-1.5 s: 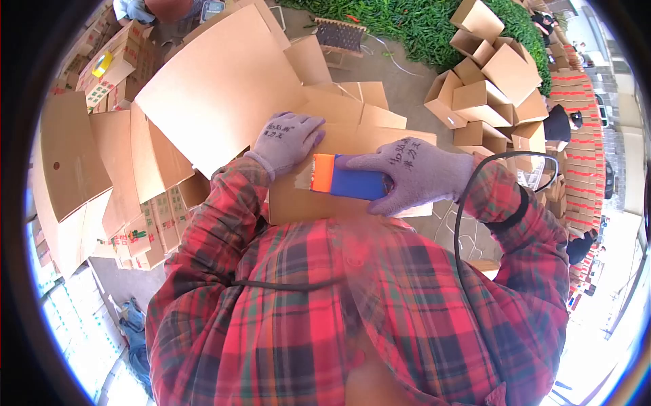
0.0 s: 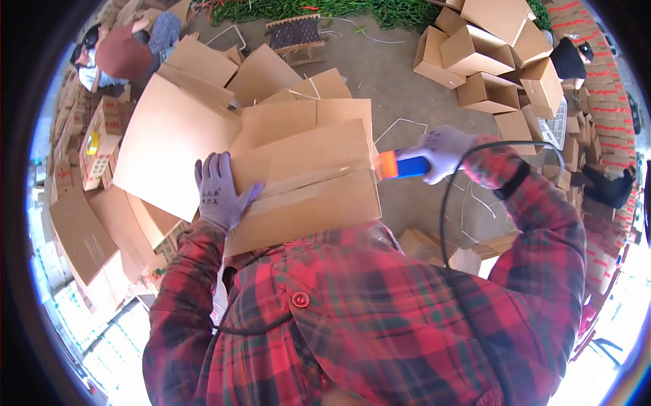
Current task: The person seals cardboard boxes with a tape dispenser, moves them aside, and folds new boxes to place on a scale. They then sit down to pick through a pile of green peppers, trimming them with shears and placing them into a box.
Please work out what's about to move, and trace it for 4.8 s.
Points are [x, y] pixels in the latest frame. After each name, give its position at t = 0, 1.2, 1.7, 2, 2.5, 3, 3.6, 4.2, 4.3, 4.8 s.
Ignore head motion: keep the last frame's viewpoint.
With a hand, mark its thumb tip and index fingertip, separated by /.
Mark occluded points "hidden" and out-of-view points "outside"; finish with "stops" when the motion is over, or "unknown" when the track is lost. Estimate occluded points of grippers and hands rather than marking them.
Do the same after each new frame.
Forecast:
blue and orange tape dispenser: [402, 164] [405, 181] [371, 160] [363, 188] [389, 219] [372, 178] [382, 167] [389, 198] [316, 213] [244, 215]
brown cardboard box: [302, 186] [289, 177] [259, 194] [247, 198] [321, 46] outside stops
brown cardboard box: [305, 114] [305, 114] [305, 114] [305, 114] [305, 114] [305, 114] [309, 170] [327, 110] [326, 124] [303, 141]
left hand: [257, 184]/[224, 154] [277, 201]/[254, 160] [246, 239]/[232, 200] [203, 216]/[167, 201] [185, 108]/[215, 99] [225, 198]/[226, 205] [229, 192]/[228, 201] [197, 132]/[202, 125] [209, 159]/[211, 148] [227, 205]/[230, 199]
right hand: [431, 178]/[402, 159] [394, 185]/[403, 166] [352, 173]/[379, 160] [345, 192]/[369, 186] [389, 205]/[401, 206] [380, 175]/[384, 170] [401, 164]/[395, 159] [384, 241]/[416, 182] [336, 257]/[341, 188] [279, 237]/[259, 192]

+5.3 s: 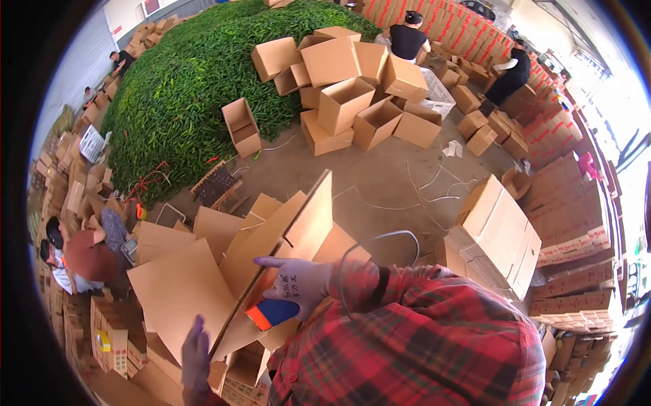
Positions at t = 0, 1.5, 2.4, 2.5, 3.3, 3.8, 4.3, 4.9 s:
blue and orange tape dispenser: [273, 313] [300, 322] [318, 191] [273, 233] [319, 253] [322, 258] [278, 261] [273, 273]
brown cardboard box: [280, 264] [270, 263] [274, 273] [264, 285] [260, 286] [257, 290] [249, 297] [240, 310]
left hand: [204, 334]/[202, 322] [190, 313]/[193, 323] [254, 323]/[231, 300] [252, 325]/[233, 306] [242, 279]/[215, 257] [272, 303]/[254, 287] [264, 296]/[249, 285] [213, 307]/[226, 308]
right hand: [303, 317]/[282, 297] [329, 323]/[304, 300] [346, 209]/[326, 166] [303, 242]/[282, 206] [345, 270]/[318, 236] [349, 269]/[317, 235] [307, 267]/[268, 246] [303, 275]/[260, 259]

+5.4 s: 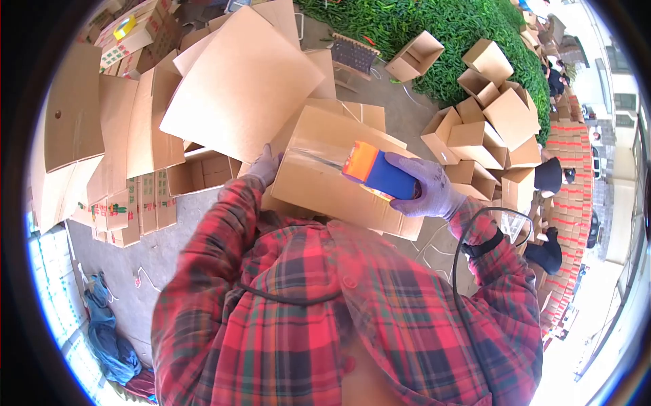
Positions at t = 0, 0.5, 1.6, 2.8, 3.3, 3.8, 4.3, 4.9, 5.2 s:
blue and orange tape dispenser: [379, 173] [386, 194] [427, 204] [409, 217] [436, 180] [400, 257] [403, 226] [392, 183] [430, 200]
brown cardboard box: [348, 171] [347, 191] [355, 193] [367, 190] [358, 181] [423, 112] [429, 78] stops
brown cardboard box: [366, 124] [366, 124] [366, 124] [366, 124] [366, 124] [366, 124] [366, 124] [364, 157] [392, 163]
left hand: [278, 152]/[275, 157] [359, 146]/[358, 136] [355, 179]/[349, 137] [362, 174]/[351, 134] [305, 168]/[283, 162] [326, 76]/[338, 85] [265, 161]/[262, 173] [260, 168]/[242, 178] [274, 152]/[261, 167]
right hand: [397, 207]/[387, 159] [406, 224]/[389, 179] [444, 224]/[424, 197] [401, 213]/[400, 202] [423, 183]/[441, 178] [407, 245]/[413, 244] [420, 229]/[419, 222] [409, 184]/[404, 177] [450, 205]/[443, 194]

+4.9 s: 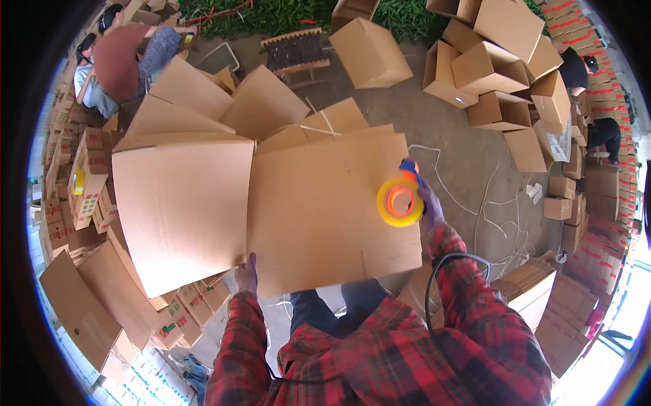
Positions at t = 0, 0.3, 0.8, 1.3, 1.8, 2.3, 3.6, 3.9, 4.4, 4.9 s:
blue and orange tape dispenser: [402, 195] [456, 212] [539, 266] [276, 355] [292, 360] [293, 365] [298, 371] [422, 404] [353, 258] [423, 317]
brown cardboard box: [334, 213] [348, 246] [315, 249] [311, 258] [295, 376] [299, 378] [307, 258] [318, 313] [328, 310] [338, 309]
pale cardboard box: [185, 213] [185, 213] [185, 213] [185, 213] [185, 115] [398, 96] stops
left hand: [251, 252]/[245, 264] [239, 255]/[241, 268] [217, 271]/[218, 234] [240, 256]/[238, 249] [216, 224]/[193, 191] [200, 344]/[197, 297] [224, 266]/[190, 240] [234, 308]/[208, 240] [257, 337]/[246, 292] [282, 273]/[268, 241]
right hand: [423, 189]/[415, 178] [485, 211]/[472, 193] [540, 299]/[578, 232] [314, 378]/[271, 338] [315, 379]/[281, 342] [318, 381]/[281, 346] [328, 385]/[296, 349] outside/[449, 378] [382, 302]/[376, 216] [417, 359]/[455, 285]

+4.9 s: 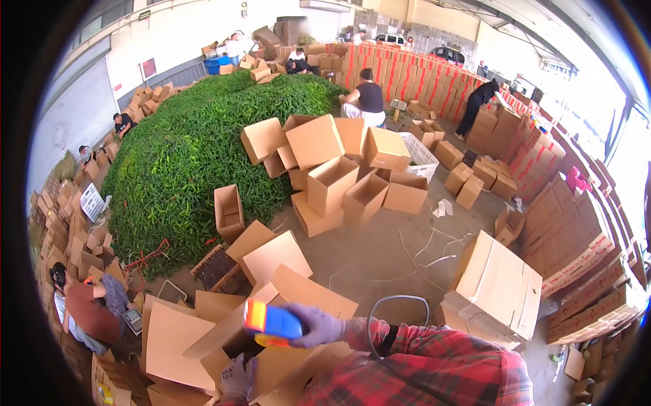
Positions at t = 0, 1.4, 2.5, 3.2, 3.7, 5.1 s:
blue and orange tape dispenser: [272, 323] [257, 356] [237, 373] [303, 340] [319, 314] [292, 293]
brown cardboard box: [267, 350] [259, 378] [243, 372] [285, 367] [286, 362] [277, 342]
left hand: [256, 365]/[245, 358] [226, 370]/[243, 362] [207, 368]/[195, 358] [259, 367]/[242, 360] [281, 370]/[245, 355] [270, 364]/[243, 353]
right hand: [293, 343]/[279, 309] [284, 356]/[247, 343] [256, 373]/[229, 367] [322, 337]/[297, 337] [343, 304]/[315, 312] [301, 288]/[291, 277]

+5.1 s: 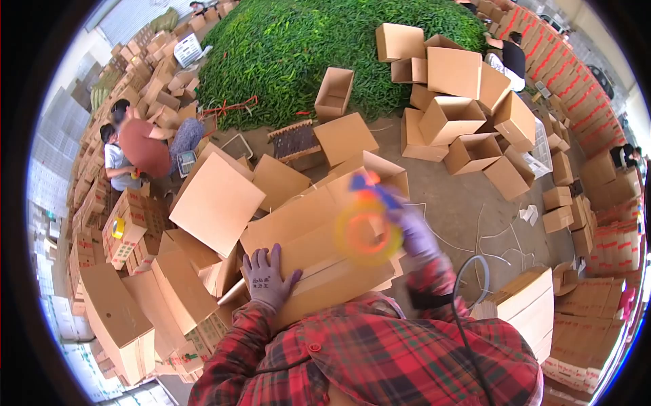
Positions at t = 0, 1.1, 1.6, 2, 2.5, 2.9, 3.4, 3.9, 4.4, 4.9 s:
blue and orange tape dispenser: [369, 216] [421, 265] [407, 225] [391, 226] [283, 276] [254, 304] [244, 315] [255, 317] [331, 295] [275, 271]
brown cardboard box: [317, 254] [281, 133] [354, 92] [376, 82] stops
brown cardboard box: [320, 195] [320, 195] [320, 195] [334, 255] [325, 247] [305, 264] [313, 273] [284, 225] [287, 242] [298, 251]
left hand: [296, 272]/[275, 247] [226, 193]/[247, 185] [276, 275]/[271, 280] [269, 273]/[274, 276] [217, 257]/[231, 249] [198, 258]/[201, 243] [241, 263]/[243, 253] [204, 238]/[205, 243] [246, 284]/[238, 265] [251, 329]/[250, 302]
right hand: [383, 218]/[377, 197] [443, 263]/[431, 253] [423, 219]/[414, 221] [402, 219]/[397, 216] [310, 293]/[281, 254] [274, 320]/[248, 286] [262, 331]/[241, 299] [279, 340]/[252, 297] [358, 326]/[348, 264] [293, 286]/[279, 248]

